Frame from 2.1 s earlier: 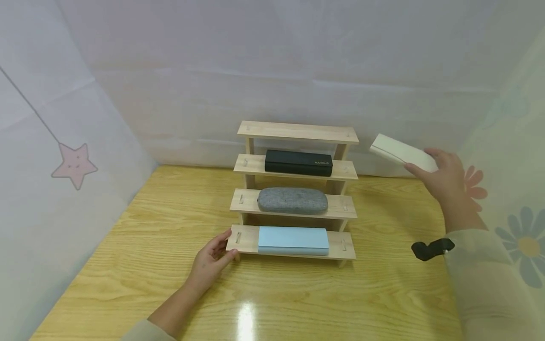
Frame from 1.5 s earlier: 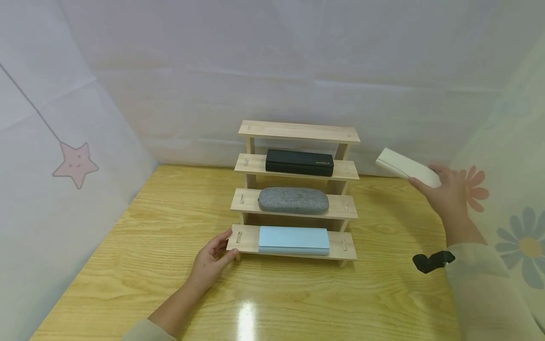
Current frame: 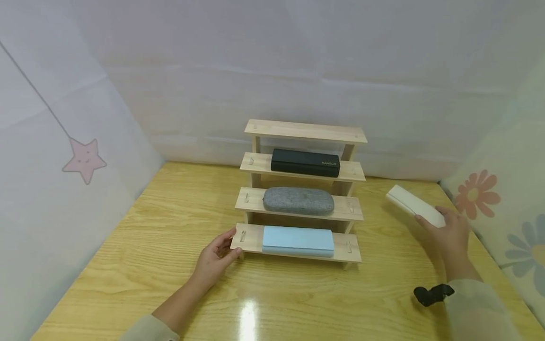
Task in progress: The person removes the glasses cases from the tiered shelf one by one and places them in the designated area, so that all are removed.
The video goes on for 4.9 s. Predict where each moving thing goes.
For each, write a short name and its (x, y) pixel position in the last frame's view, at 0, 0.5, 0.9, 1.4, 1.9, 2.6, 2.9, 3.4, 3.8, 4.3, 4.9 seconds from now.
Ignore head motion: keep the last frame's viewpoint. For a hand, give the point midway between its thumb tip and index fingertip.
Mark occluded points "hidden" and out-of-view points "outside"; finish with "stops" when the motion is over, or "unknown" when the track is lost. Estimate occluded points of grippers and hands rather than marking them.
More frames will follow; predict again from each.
white glasses case: (416, 207) (410, 212) (407, 215) (406, 216) (404, 217) (405, 219) (405, 219) (399, 219) stops
right hand: (420, 211) (418, 219) (414, 221) (414, 223) (411, 224) (411, 225) (413, 224) (414, 215) (411, 206) (403, 193) (390, 179)

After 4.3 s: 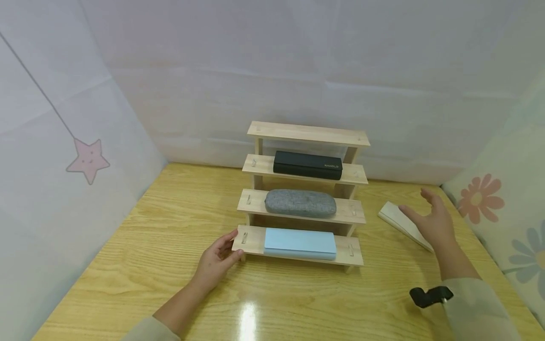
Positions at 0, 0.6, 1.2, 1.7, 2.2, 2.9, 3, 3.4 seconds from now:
right hand: (406, 196) (393, 182) (373, 169) (353, 161) (331, 160) (312, 159) (309, 160) (304, 160)

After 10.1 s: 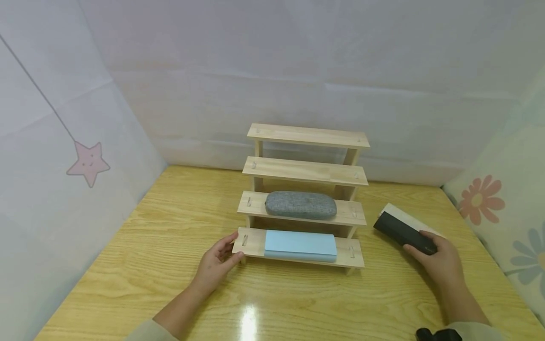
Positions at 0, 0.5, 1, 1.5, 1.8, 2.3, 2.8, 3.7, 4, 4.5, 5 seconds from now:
white glasses case: (414, 222) (414, 222) (414, 222) (414, 222) (414, 222) (414, 223) (416, 217) (411, 207) stops
black glasses case: (407, 234) (404, 239) (403, 241) (403, 242) (405, 242) (410, 241) (411, 234) (411, 224) stops
right hand: (406, 238) (402, 242) (401, 245) (405, 247) (420, 254) (429, 250) (431, 241) (432, 228) (432, 227) (429, 219) (410, 197)

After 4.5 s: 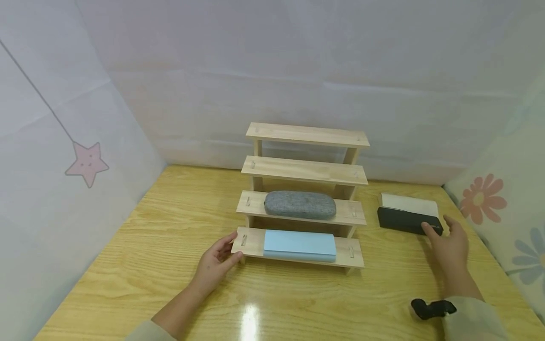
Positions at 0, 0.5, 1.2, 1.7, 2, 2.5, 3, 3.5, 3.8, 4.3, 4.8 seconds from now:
right hand: (430, 219) (410, 197) (377, 185) (355, 186) (343, 189) (322, 196) (307, 200) (298, 201) (296, 202) (295, 204) (303, 202)

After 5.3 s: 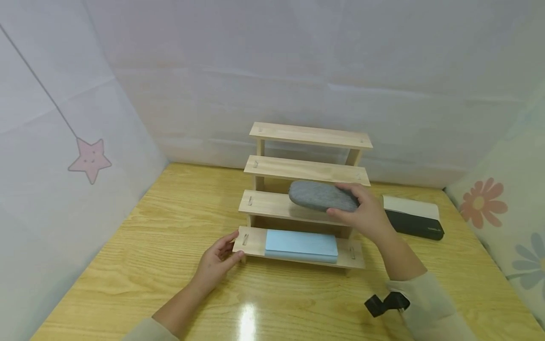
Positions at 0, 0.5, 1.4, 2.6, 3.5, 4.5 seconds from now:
gray fabric glasses case: (325, 197) (349, 191) (392, 194) (422, 219) (415, 239) (411, 248)
right hand: (324, 196) (349, 191) (393, 193) (424, 220) (415, 241) (410, 250)

